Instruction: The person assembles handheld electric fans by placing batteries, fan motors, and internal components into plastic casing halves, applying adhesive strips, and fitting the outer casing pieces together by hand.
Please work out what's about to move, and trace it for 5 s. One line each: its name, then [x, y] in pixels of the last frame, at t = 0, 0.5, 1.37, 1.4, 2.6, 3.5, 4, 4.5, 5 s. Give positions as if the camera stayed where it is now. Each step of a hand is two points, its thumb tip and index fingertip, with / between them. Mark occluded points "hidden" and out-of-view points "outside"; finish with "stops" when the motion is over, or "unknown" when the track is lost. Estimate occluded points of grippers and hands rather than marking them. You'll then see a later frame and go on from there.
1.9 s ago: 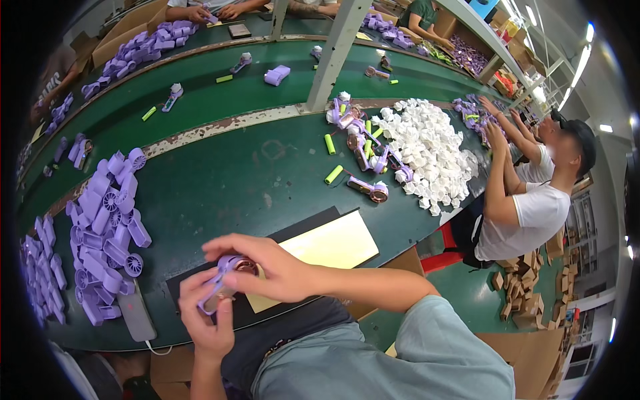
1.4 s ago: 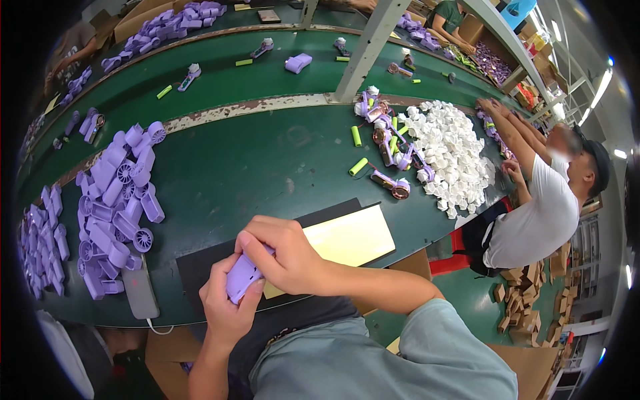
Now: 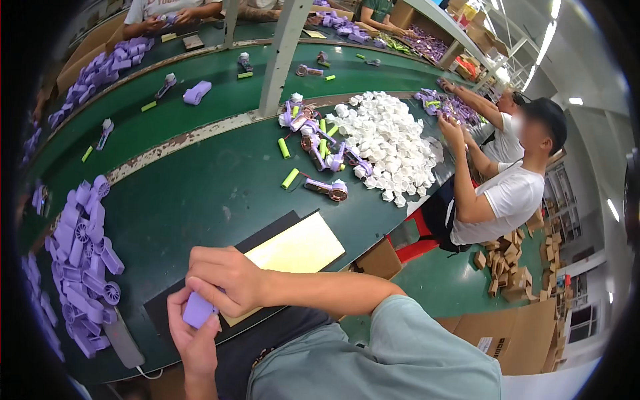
purple handheld fan with copper trim: [203, 304] [199, 306] [244, 274] [243, 274] [246, 280] [265, 290] [250, 282] [236, 279] [238, 203]
left hand: [215, 318]/[196, 286] [214, 311]/[193, 287] [237, 302]/[207, 279] [238, 305]/[207, 280] [231, 298]/[209, 285] [248, 310]/[219, 294] [229, 308]/[194, 293] [210, 308]/[186, 297] [186, 295]/[151, 275]
right hand: [197, 282]/[199, 284] [195, 288]/[200, 289] [206, 241]/[214, 264] [205, 241]/[213, 264] [202, 243]/[208, 271] [225, 271]/[222, 282] [222, 261]/[209, 256] [213, 276]/[205, 276] [208, 198]/[203, 203]

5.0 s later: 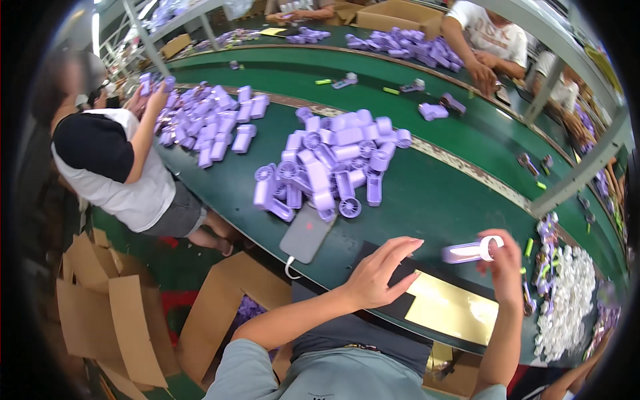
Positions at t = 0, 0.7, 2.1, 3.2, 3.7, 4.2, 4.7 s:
purple handheld fan with copper trim: [473, 251] [441, 274] [437, 276] [467, 138] stops
purple fan casing half with grille: [382, 157] [382, 157] [382, 157] [404, 167] [420, 175] [424, 261] [396, 278]
fan front half with motor and wired battery: [527, 163] [527, 163] [527, 163] [527, 163] [517, 124] [511, 242] [450, 281]
left hand: [417, 274]/[420, 241] [438, 278]/[442, 280] [432, 284]/[439, 272] [393, 194]/[405, 177] [430, 202]/[424, 185] [409, 267]/[430, 266] [394, 292]/[407, 250]
right hand: [493, 240]/[482, 237] [459, 266]/[455, 257] [459, 271]/[453, 258] [502, 149]/[506, 138] [499, 137]/[506, 127] [509, 246]/[505, 230] [448, 293]/[461, 259]

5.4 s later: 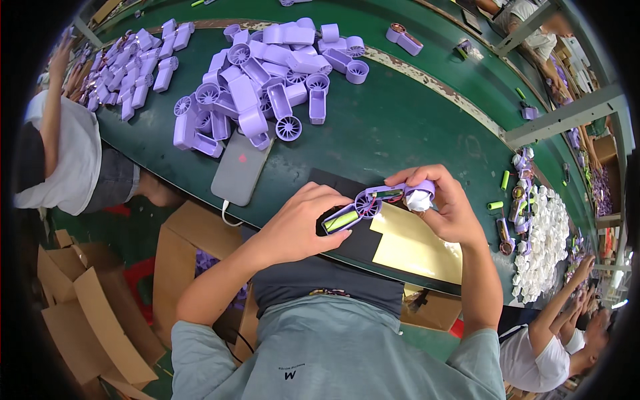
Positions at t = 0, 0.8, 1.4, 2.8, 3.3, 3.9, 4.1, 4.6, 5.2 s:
purple fan casing half with grille: [351, 213] [369, 248] [374, 221] [372, 199] [363, 204] [400, 218] [407, 240] [390, 233] [386, 241]
fan front half with motor and wired battery: [403, 195] [423, 216] [363, 194] [360, 169] [360, 169] [398, 185] [406, 204] [418, 219] [392, 223]
left hand: [347, 235]/[352, 205] [354, 236]/[376, 233] [358, 229]/[377, 206] [353, 203]/[377, 193] [364, 207]/[379, 203] [370, 212]/[393, 200] [381, 242]/[401, 214] [374, 232]/[386, 215] [393, 248]/[386, 234]
right hand: [413, 205]/[410, 183] [432, 222]/[431, 217] [415, 210]/[417, 195] [387, 218]/[384, 201] [383, 213]/[374, 206] [426, 175]/[401, 161] [416, 196]/[380, 195] [425, 229]/[431, 204] [402, 238]/[403, 213]

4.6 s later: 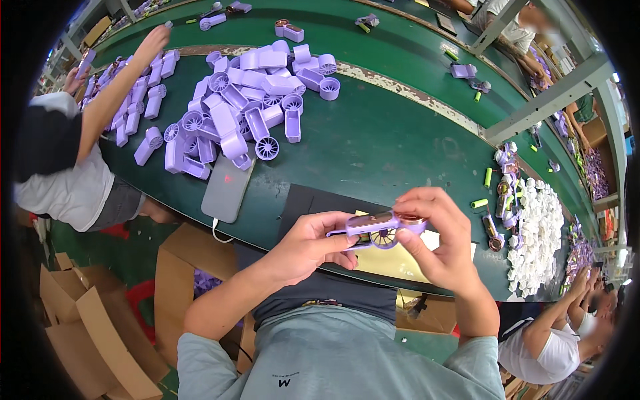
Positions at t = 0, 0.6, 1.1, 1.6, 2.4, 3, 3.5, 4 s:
purple fan casing half with grille: [365, 239] [353, 245] [355, 239] [380, 230] [396, 234] [401, 233] [407, 248] [376, 230]
fan front half with motor and wired battery: [384, 222] [367, 228] [360, 230] [375, 245] [397, 251] [387, 222] [394, 235] [369, 237]
left hand: [353, 239]/[365, 223] [371, 253]/[366, 240] [361, 252]/[361, 230] [382, 255]/[374, 222] [382, 260]/[379, 229] [382, 243]/[383, 233] [390, 267]/[394, 233] [361, 247]/[362, 205]
right hand: [399, 232]/[401, 208] [378, 243]/[377, 219] [383, 247]/[369, 220] [396, 199]/[390, 212] [425, 207]/[397, 216] [416, 221]/[405, 216] [426, 224]/[406, 228] [395, 241]/[390, 205]

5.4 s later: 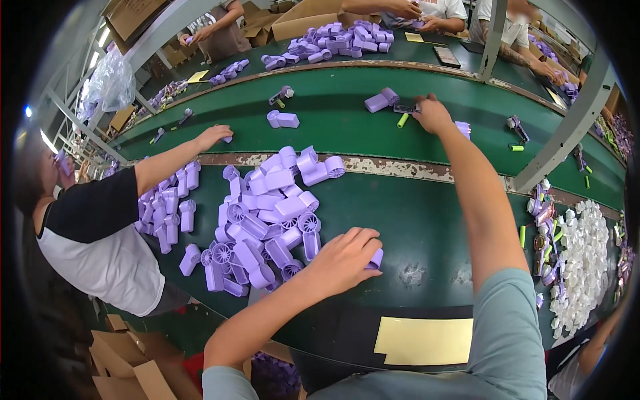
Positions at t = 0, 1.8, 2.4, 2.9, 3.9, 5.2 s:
purple fan casing half with grille: [373, 258] [360, 381] [354, 330] [361, 339] [343, 349] [345, 377]
fan front half with motor and wired battery: [409, 108] [381, 348] [337, 309] [343, 316] [352, 314] [391, 328]
small black adhesive foam pad: hidden hidden [378, 351] [401, 341] hidden [360, 346]
left hand: [383, 274]/[380, 246] [371, 370]/[392, 340] [366, 318]/[376, 302] [372, 328]/[384, 311] [365, 333]/[388, 307] [371, 363]/[370, 342]
right hand: [418, 116]/[417, 100] [410, 330]/[400, 333] [380, 356]/[380, 350] [406, 349]/[409, 333] [378, 346]/[375, 335] [417, 317]/[399, 298]

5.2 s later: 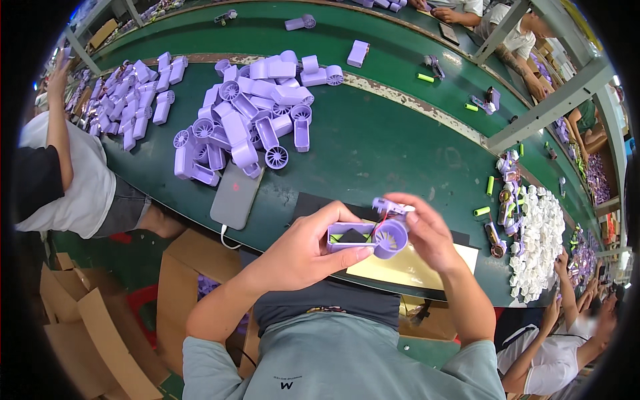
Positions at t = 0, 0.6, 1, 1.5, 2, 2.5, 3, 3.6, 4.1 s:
purple fan casing half with grille: [366, 238] [364, 247] [363, 252] [365, 253] [366, 251] [369, 250] [381, 245] [386, 253] [385, 252]
fan front half with motor and wired battery: [393, 208] [371, 228] [367, 233] [371, 235] [370, 235] [382, 244] [378, 261] [399, 263] [387, 235]
left hand: [365, 256]/[362, 233] [373, 251]/[365, 240] [368, 253]/[361, 245] [368, 257]/[366, 242] [370, 254]/[368, 236] [380, 258]/[381, 228] [384, 266]/[377, 230] [387, 268]/[386, 236] [376, 223]/[382, 257]
right hand: [410, 211]/[388, 195] [392, 239]/[390, 209] [393, 245]/[385, 221] [396, 252]/[388, 227] [393, 256]/[388, 230] [395, 210]/[374, 225] [410, 212]/[390, 224] [427, 216]/[394, 233] [413, 240]/[403, 227]

